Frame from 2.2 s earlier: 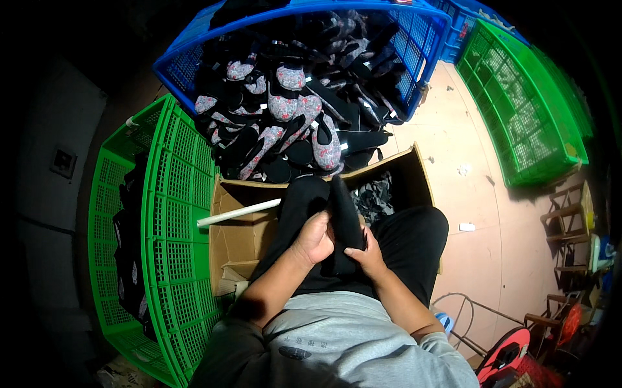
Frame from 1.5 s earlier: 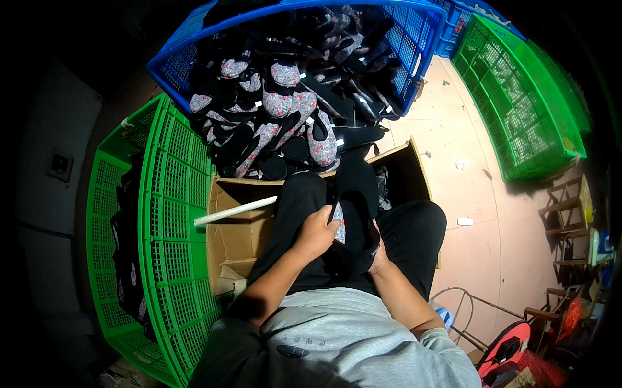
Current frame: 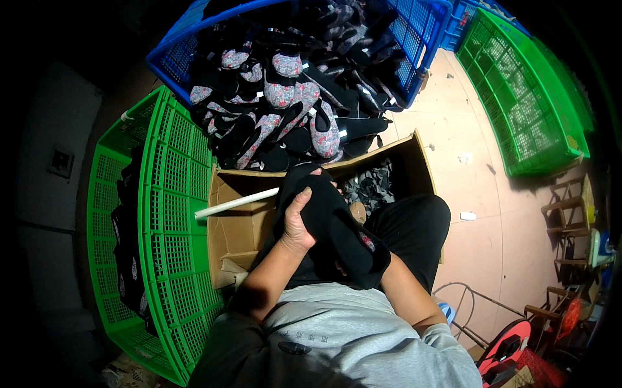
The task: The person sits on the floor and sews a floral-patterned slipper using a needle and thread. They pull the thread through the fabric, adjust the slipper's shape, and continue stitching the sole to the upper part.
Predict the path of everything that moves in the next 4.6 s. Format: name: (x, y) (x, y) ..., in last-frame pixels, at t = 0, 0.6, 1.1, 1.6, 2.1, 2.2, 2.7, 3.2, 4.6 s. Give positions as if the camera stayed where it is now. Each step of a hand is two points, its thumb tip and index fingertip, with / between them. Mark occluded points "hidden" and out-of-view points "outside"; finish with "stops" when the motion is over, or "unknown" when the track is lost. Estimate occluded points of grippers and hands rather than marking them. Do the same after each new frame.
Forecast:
left hand: (309, 189)/(320, 172) (315, 189)/(316, 181) (315, 189)/(320, 181) (315, 189)/(308, 172) (331, 212)/(309, 171) (327, 211)/(308, 170) (334, 211)/(323, 173) (338, 212)/(325, 173) (339, 213)/(328, 175)
right hand: (348, 234)/(336, 248) (357, 222)/(330, 240) (356, 225)/(330, 240) (350, 230)/(334, 229) (356, 226)/(337, 226) (357, 226)/(337, 226) (367, 213)/(345, 215) stops

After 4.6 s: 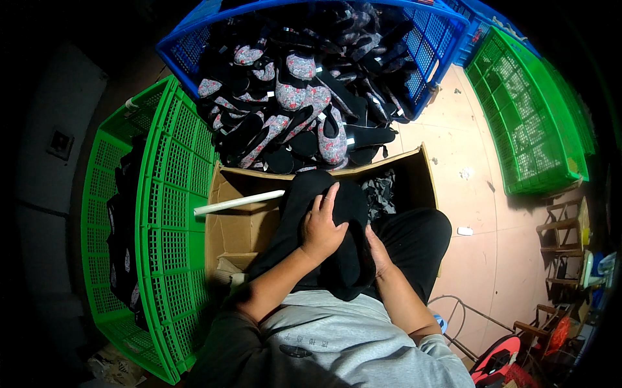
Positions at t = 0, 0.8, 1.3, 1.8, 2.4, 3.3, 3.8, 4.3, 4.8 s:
black slipper with floral lining: (351, 238) (350, 241) (370, 228) (366, 227) (346, 194) (322, 187) (322, 186) (289, 200) (86, 241)
small thread snips: hidden hidden hidden hidden (367, 240) (363, 235) (355, 234) (392, 223) (394, 223)
left hand: (344, 222)/(337, 183) (346, 223)/(338, 184) (344, 235)/(351, 232) (346, 232)/(362, 238) (327, 190)/(351, 196) (318, 200)/(312, 196) (328, 212)/(299, 188) (275, 200)/(287, 197) (167, 187)/(170, 180)
right hand: (368, 224)/(349, 224) (366, 226)/(350, 227) (385, 222)/(370, 219) (381, 220)/(368, 215) (377, 222)/(370, 216) (346, 239)/(349, 230) (340, 238)/(339, 233) (378, 221)/(376, 216) (382, 221)/(379, 218)

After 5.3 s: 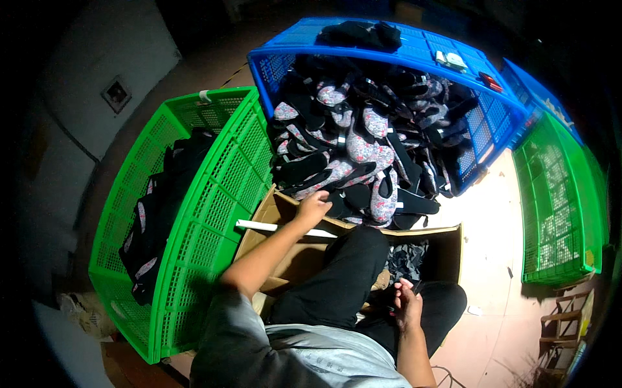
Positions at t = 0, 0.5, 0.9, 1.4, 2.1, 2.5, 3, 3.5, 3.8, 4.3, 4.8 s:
inside-out floral slipper: (323, 178) (331, 181) (340, 195) (336, 282) (320, 313) stops
small thread snips: (415, 288) (418, 286) (415, 288) (401, 287) (397, 287) (398, 289) (415, 293) (436, 293) (423, 290) (416, 290) (415, 289)
left hand: (328, 203)/(324, 192) (329, 201)/(322, 193) (320, 204)/(318, 197) (320, 268)/(322, 268) (326, 297)/(328, 297) (377, 289)/(379, 278) (375, 294)/(375, 290) (375, 299)/(370, 293) stops
right hand: (405, 285)/(402, 280) (409, 283)/(406, 275) (404, 283)/(399, 277) (390, 285)/(386, 277) (380, 283)/(378, 281) (381, 286)/(378, 285) (395, 292)/(397, 291) (418, 288)/(417, 289) (409, 287)/(405, 286) (410, 284)/(400, 284) (408, 284)/(399, 283)

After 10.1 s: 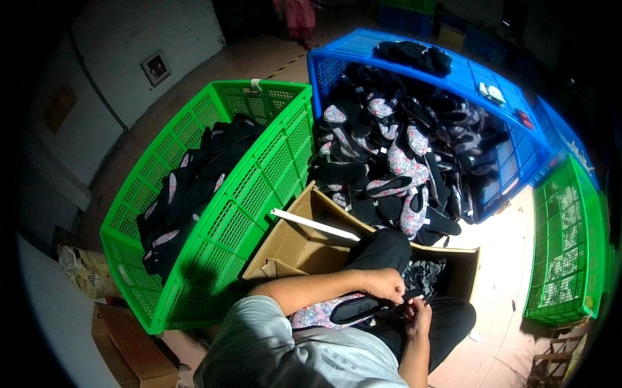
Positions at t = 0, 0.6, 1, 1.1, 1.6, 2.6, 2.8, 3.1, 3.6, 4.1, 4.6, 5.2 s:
left hand: (398, 304)/(392, 300) (398, 304)/(393, 300) (399, 304)/(392, 300) (399, 304)/(393, 300) (399, 303)/(395, 302) (399, 305)/(392, 300) (399, 305)/(393, 301) (399, 304)/(393, 301) (398, 305)/(393, 300) (398, 305)/(393, 301) (399, 304)/(393, 299) (395, 291)/(391, 293)

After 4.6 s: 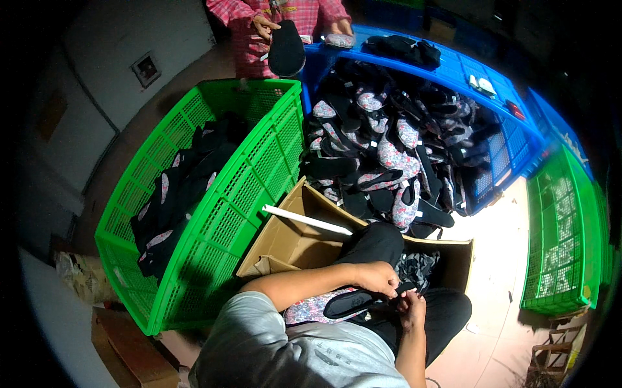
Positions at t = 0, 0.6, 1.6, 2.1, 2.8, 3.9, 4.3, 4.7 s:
small thread snips: (420, 293) (408, 296) (388, 295) (394, 296) (394, 294) (393, 295) (393, 296) (393, 300)
left hand: (393, 297)/(387, 293) (389, 285)/(385, 287) (393, 276)/(393, 277) (399, 276)/(396, 278) stops
right hand: (410, 291)/(409, 294) (415, 299)/(404, 299) (395, 301)/(391, 303) (399, 298)/(394, 299) (400, 300)/(392, 292) (399, 298)/(394, 298) (392, 309)/(390, 299) (398, 305)/(393, 304)

